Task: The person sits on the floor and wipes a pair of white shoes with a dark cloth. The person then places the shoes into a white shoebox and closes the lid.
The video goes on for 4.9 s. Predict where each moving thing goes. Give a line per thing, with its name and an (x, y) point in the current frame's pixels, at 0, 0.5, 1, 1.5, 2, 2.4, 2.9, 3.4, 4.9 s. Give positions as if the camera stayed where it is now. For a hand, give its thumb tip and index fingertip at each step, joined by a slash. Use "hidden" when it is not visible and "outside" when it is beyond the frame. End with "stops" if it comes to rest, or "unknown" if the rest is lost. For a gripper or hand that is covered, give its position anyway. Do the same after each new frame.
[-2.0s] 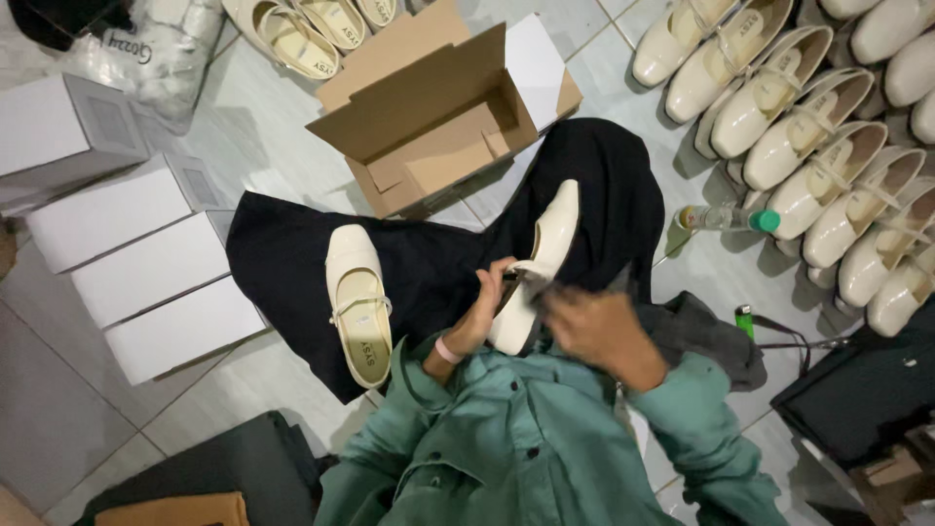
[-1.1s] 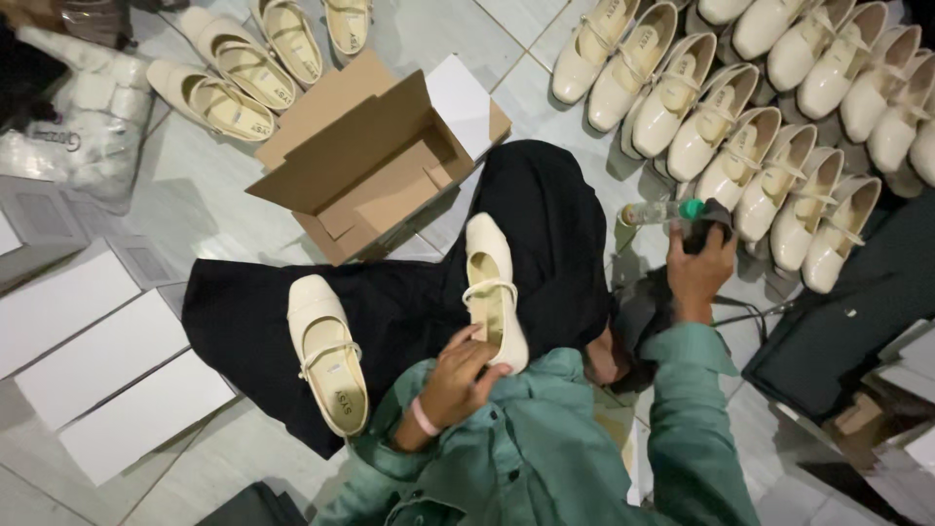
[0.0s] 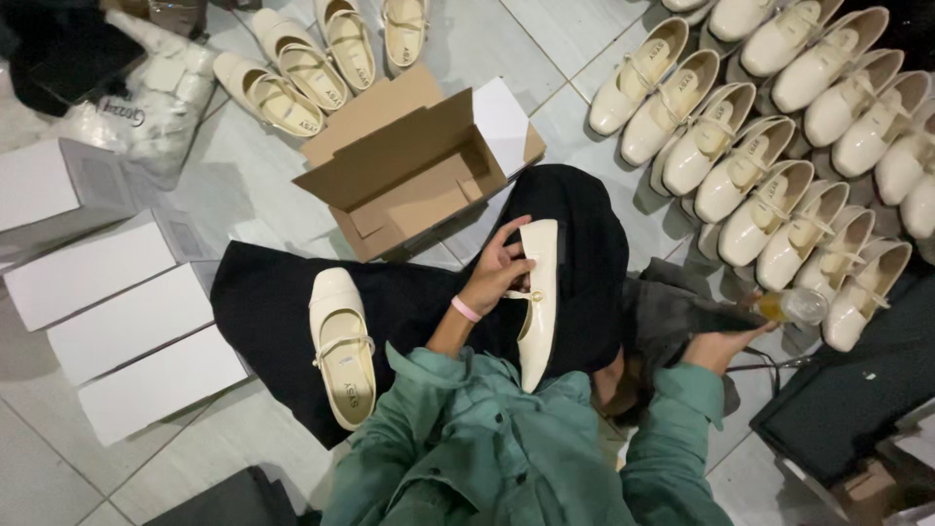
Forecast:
cream Mary Jane shoe: (538, 300) (548, 309) (535, 311) (533, 316) (530, 316) (524, 317) (518, 332) (525, 334) (527, 348)
dark gray cloth: (679, 314) (678, 322) (663, 367) (659, 364) (662, 367) (661, 368) (651, 368) (658, 371) (660, 361)
small clear bottle with green cap: (789, 305) (710, 272) (691, 282) stops
left hand: (529, 266)/(527, 223) (552, 320)/(526, 235) (536, 334)/(542, 282) (538, 339)/(545, 283) (535, 339)/(542, 281) (533, 348)/(532, 283) (525, 380)/(525, 319) (532, 379)/(535, 313) (527, 398)/(538, 328)
right hand: (793, 316)/(779, 278) (727, 270)/(755, 277) (608, 368)/(611, 357) (565, 337)/(563, 322) (568, 354)/(566, 342) (566, 367)/(567, 357) (581, 392)/(576, 385) (561, 374)/(567, 369) (579, 371)/(581, 366)

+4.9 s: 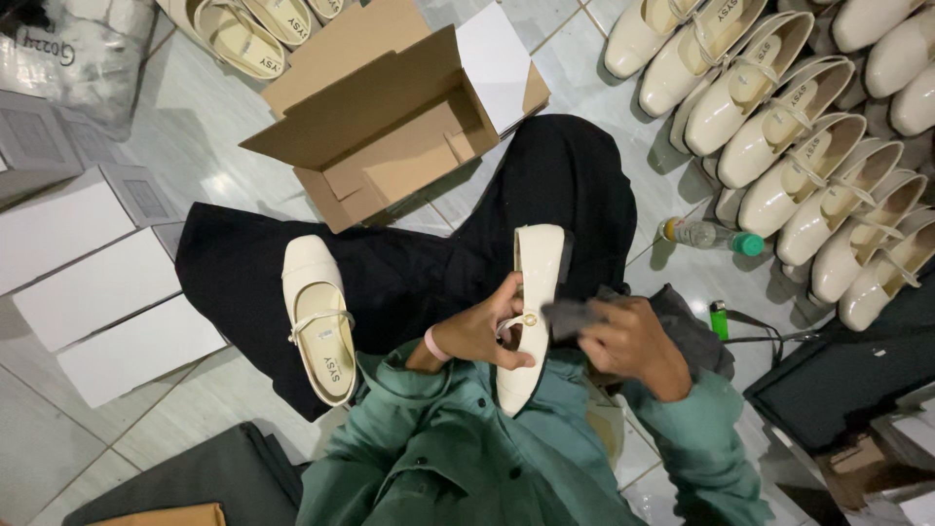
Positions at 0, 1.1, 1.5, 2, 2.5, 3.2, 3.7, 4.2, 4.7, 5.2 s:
cream Mary Jane shoe: (530, 316) (529, 311) (507, 258) (511, 264) (510, 264) (517, 272) (521, 273) (511, 281) (528, 287) (516, 288)
dark gray cloth: (675, 330) (657, 322) (666, 332) (660, 344) (659, 343) (671, 347) (671, 345) (671, 339) (680, 346) (676, 348)
left hand: (530, 369)/(543, 294) (513, 360)/(535, 266) (492, 240)/(495, 209) (498, 231)/(496, 208) (488, 229)/(524, 235) (493, 261)/(518, 252) (481, 265)/(487, 241) (515, 258)/(539, 263) (482, 289)/(558, 269) (447, 299)/(541, 263)
right hand: (586, 339)/(588, 334) (587, 332)/(579, 311) (569, 317)/(565, 300) (559, 342)/(561, 329) (548, 353)/(555, 349) (567, 317)/(570, 304) (560, 329)/(563, 314) (581, 327)/(583, 320) (581, 313)/(583, 310) (569, 309)/(578, 317)

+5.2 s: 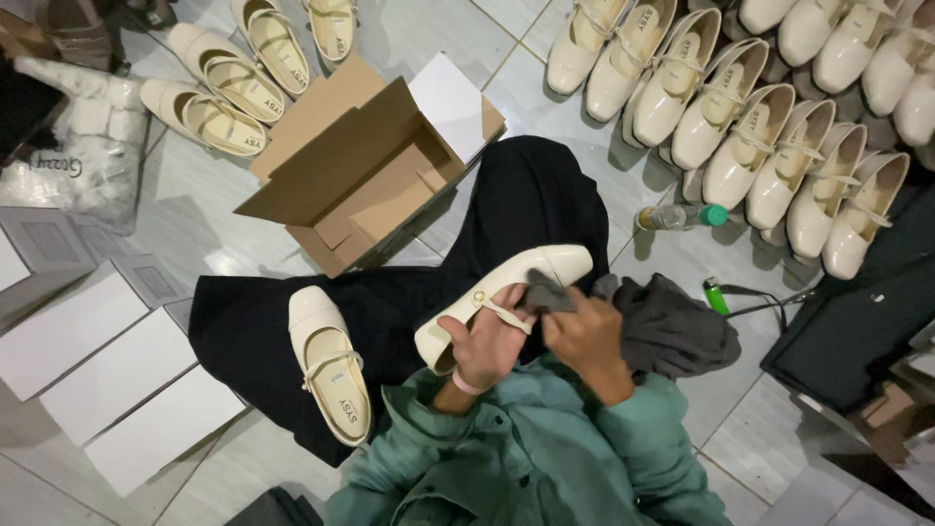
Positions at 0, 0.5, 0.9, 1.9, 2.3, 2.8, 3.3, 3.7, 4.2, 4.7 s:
cream Mary Jane shoe: (500, 298) (504, 289) (493, 298) (500, 264) (495, 275) (488, 262) (491, 257) (478, 234) (424, 238) (368, 277)
dark gray cloth: (665, 326) (681, 323) (680, 328) (688, 325) (681, 320) (672, 320) (668, 318) (602, 344) stops
left hand: (436, 319)/(520, 271) (412, 298)/(507, 265) (437, 332)/(507, 270) (450, 234)/(506, 238) (484, 294)/(494, 248) (402, 244)/(491, 225) (408, 245)/(491, 223) (524, 283)/(514, 234) (478, 282)/(487, 239) (434, 299)/(424, 238)
right hand: (557, 310)/(567, 316) (569, 297)/(576, 302) (557, 306)/(564, 310) (563, 244)/(568, 220) (546, 243)/(551, 226) (528, 300)/(529, 291) (524, 344)/(538, 340) (608, 298)/(611, 260) (485, 245)/(457, 210) (469, 217)/(415, 212)

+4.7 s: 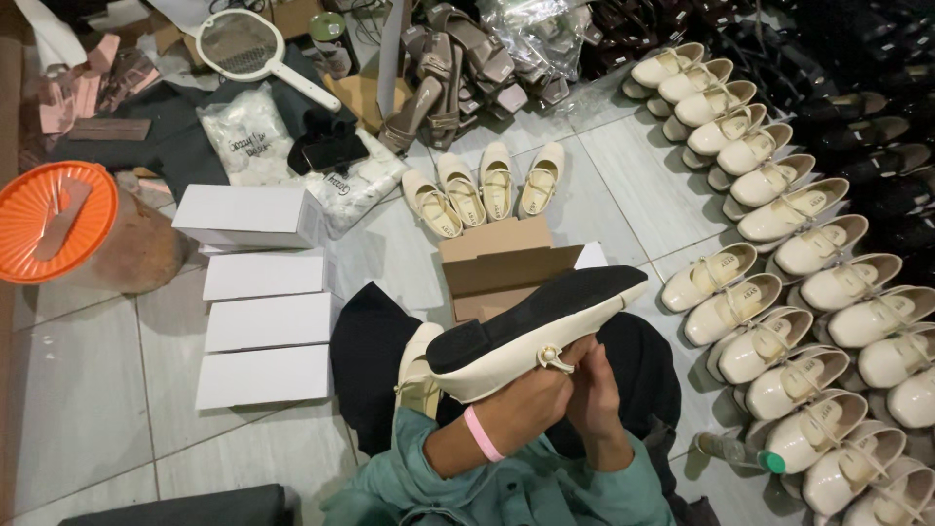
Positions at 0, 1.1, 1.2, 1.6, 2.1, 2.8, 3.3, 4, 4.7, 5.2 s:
cream Mary Jane shoe: (533, 336) (469, 293) (467, 289) (298, 331) (332, 383) (330, 371) (382, 357) stops
cream Mary Jane shoe: (416, 373) (416, 373) (416, 373) (416, 373) (401, 376) (465, 304) (482, 308) (503, 317) (432, 362) (430, 365)
left hand: (565, 379)/(589, 331) (382, 301)/(441, 281) (378, 301)/(434, 289) (295, 373)/(288, 330) (353, 417)/(313, 381) (291, 397)/(310, 352) (353, 368)/(386, 342) (369, 405)/(361, 380) (422, 415)/(385, 387) (412, 379)/(394, 350)
right hand: (602, 348)/(562, 325) (477, 401)/(530, 389) (493, 418)/(546, 395) (463, 355)/(462, 342) (408, 359)/(407, 367) (477, 341)/(474, 310) (510, 321)/(513, 286) (525, 350)/(531, 295) (452, 373)/(443, 334) (442, 375)/(432, 348)

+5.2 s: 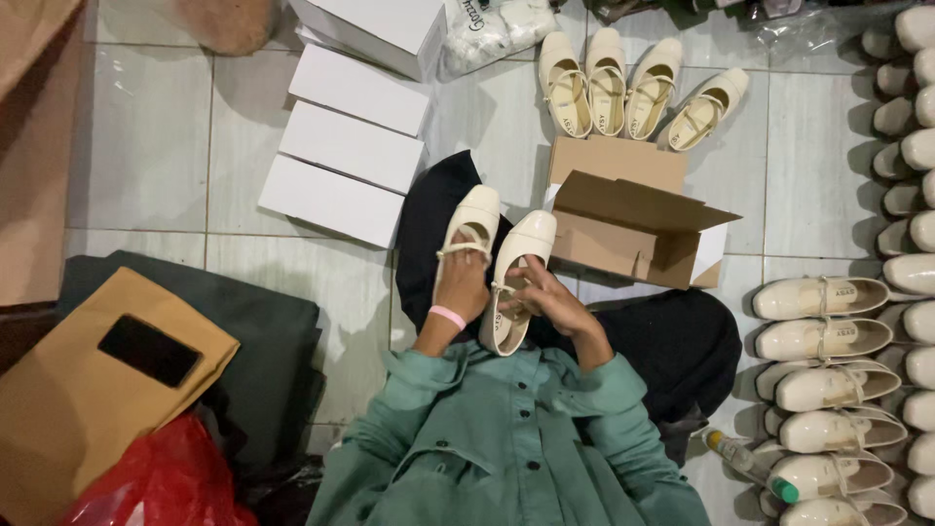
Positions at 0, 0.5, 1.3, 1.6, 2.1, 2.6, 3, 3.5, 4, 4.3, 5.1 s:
cream Mary Jane shoe: (466, 245) (452, 243) (458, 272) stops
cream Mary Jane shoe: (823, 339) (823, 339) (823, 339) (823, 339) (838, 373) (794, 328) (800, 391) (694, 366) (671, 366) (683, 365) (711, 364)
cream Mary Jane shoe: (820, 298) (820, 298) (820, 298) (820, 298) (851, 328) (893, 357) (895, 447) (762, 410) (830, 413) (805, 416) (781, 395)
dark gray cloth: (684, 430) (684, 430) (684, 430) (684, 430) (684, 430) (684, 430) (684, 430) (684, 430) (684, 430) (684, 430) outside
left hand: (486, 281)/(480, 246) (473, 300)/(468, 259) (570, 366)/(580, 328) (597, 373)/(611, 340) (585, 365)/(602, 331) (660, 388)/(680, 361) (643, 418)/(664, 394) (675, 412)/(692, 396) (732, 408)/(714, 350) (725, 417)/(720, 345) (687, 336)/(744, 336)
right hand: (519, 293)/(516, 260) (489, 270)/(489, 266) (723, 420)/(739, 399) (765, 372)/(807, 364) (832, 343)/(860, 337) (850, 371)/(868, 366) (857, 449)/(869, 433) (745, 425)/(742, 405) (825, 441)/(807, 423) (811, 447)/(784, 410) (674, 485)/(682, 487)

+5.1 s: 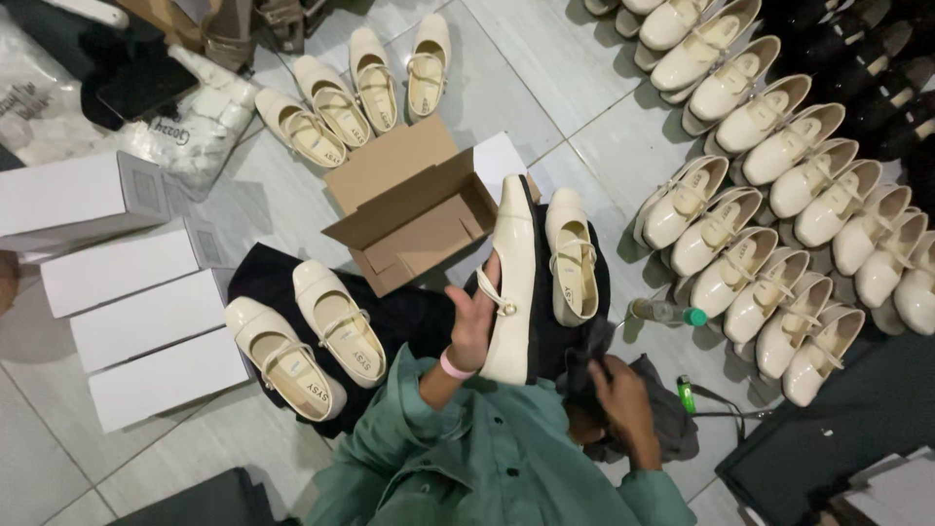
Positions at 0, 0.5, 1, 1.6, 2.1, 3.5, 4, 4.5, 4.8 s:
cream Mary Jane shoe: (510, 281) (546, 295) (594, 304) (556, 319) (541, 311) (521, 324) (515, 309) (589, 274) (631, 283)
dark gray cloth: (636, 397) (629, 393) (681, 416) (665, 411) (657, 358) (643, 407) (648, 423) (639, 356) (685, 392)
small clear bottle with green cap: (668, 313) (668, 313) (668, 313) (680, 328) (689, 310) (689, 336) (689, 336) (689, 336) hidden
left hand: (449, 290)/(502, 247) (481, 296)/(526, 266) (593, 363)/(582, 299) (521, 365)/(522, 333) (526, 346)/(537, 322) (473, 324)/(506, 306) (471, 304)/(504, 280) (477, 248)/(557, 207) (492, 245)/(592, 220)
right hand: (594, 369)/(604, 363) (638, 394)/(635, 396) (776, 465)/(801, 410) (674, 347)/(705, 345) (725, 302)/(763, 320) (549, 403)/(545, 384) (553, 368)/(550, 353) (608, 317)/(597, 296) (647, 329)/(605, 312)

